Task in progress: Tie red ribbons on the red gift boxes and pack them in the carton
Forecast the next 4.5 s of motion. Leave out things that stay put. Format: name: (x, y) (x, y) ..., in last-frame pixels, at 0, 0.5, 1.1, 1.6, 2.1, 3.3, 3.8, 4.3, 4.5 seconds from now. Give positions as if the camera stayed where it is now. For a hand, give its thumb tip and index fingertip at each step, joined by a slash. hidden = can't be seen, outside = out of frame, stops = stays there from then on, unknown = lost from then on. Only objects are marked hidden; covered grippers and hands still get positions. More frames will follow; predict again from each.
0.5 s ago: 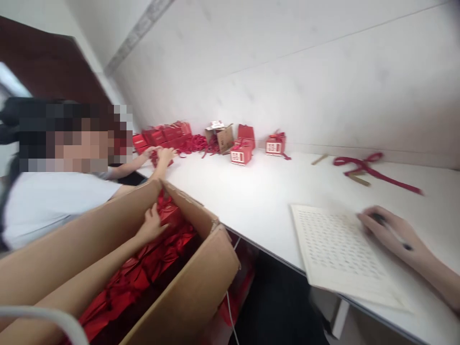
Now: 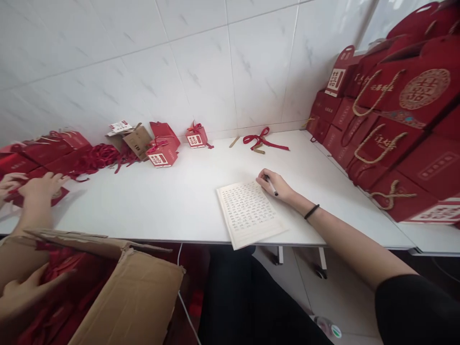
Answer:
red gift box with bow and white label: hidden hidden (182, 150) (182, 150) (182, 150) (182, 150) (182, 150) (189, 146) (207, 146)
clear pen with black cap: (271, 185) (310, 201) (278, 223) (266, 221) (268, 221) (286, 159) (268, 175) stops
right hand: (257, 178)/(261, 182) (283, 183)/(279, 200) (243, 217)/(255, 228) (242, 224)/(254, 232) (243, 223)/(255, 231) (264, 154)/(268, 165) (255, 165)/(255, 177) stops

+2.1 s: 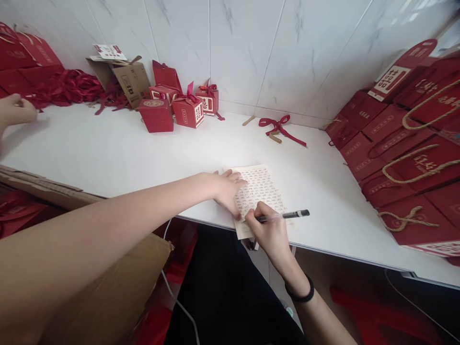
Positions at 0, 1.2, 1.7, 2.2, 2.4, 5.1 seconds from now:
red gift box with bow and white label: (188, 110) (188, 110) (188, 110) (197, 107) (223, 112) outside
clear pen with black cap: (282, 216) (317, 152) (284, 165) (285, 167) (286, 165) hidden
left hand: (236, 219)/(247, 183) (217, 165)/(216, 153) (184, 115)/(174, 103) (200, 114)/(183, 86) (212, 126)/(219, 92) outside
right hand: (252, 211)/(264, 223) (296, 140)/(290, 155) (274, 150)/(268, 165) stops

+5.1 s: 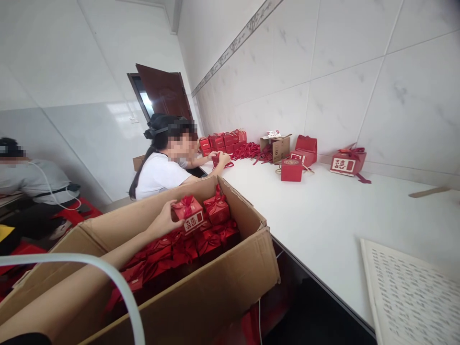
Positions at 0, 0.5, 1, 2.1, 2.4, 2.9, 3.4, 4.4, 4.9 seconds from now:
red gift box with gold rope handle: (291, 170) (291, 170) (291, 170) (291, 170) (291, 170) (291, 170) (291, 170) (293, 165) (309, 172)

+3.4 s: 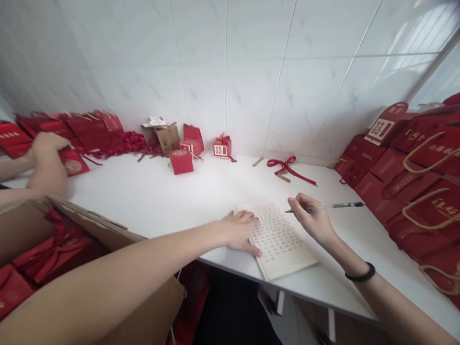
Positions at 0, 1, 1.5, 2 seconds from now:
red gift box with gold rope handle: (181, 161) (183, 161) (197, 165) (224, 214)
clear pen with black cap: (326, 206) (307, 197) stops
left hand: (261, 254)/(259, 218) (191, 156)/(178, 151) (198, 174)/(180, 149) (212, 231)/(197, 183)
right hand: (287, 199)/(300, 215) (283, 190)/(288, 204) (282, 192)/(289, 205) (284, 194)/(289, 206)

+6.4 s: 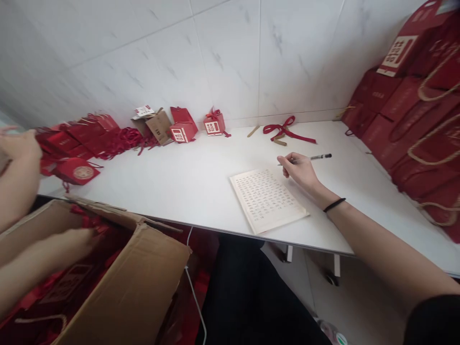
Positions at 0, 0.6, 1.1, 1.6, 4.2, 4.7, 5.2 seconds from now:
small red gift box with satin bow: (214, 123) (214, 123) (214, 123) (214, 123) (276, 115) (279, 156) (285, 159)
clear pen with black cap: (307, 159) (306, 208) (304, 203) (305, 203) hidden (304, 158) (339, 146)
small orange-red packet: hidden hidden hidden hidden (277, 97) (280, 142) (336, 117)
right hand: (279, 159)/(284, 165) (271, 202)/(285, 214) (274, 207)/(287, 215) (275, 207)/(288, 215) unknown

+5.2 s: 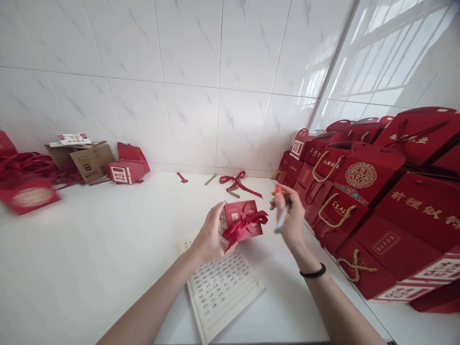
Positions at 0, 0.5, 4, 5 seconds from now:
clear pen with black cap: (283, 215) (258, 285) hidden hidden
small orange-red packet: (277, 190) (232, 236) hidden hidden
left hand: (236, 240)/(224, 201) (239, 229)/(234, 215) unknown
right hand: (276, 195)/(272, 194) (241, 238)/(237, 237) (252, 203)/(246, 198) (257, 201)/(252, 206)

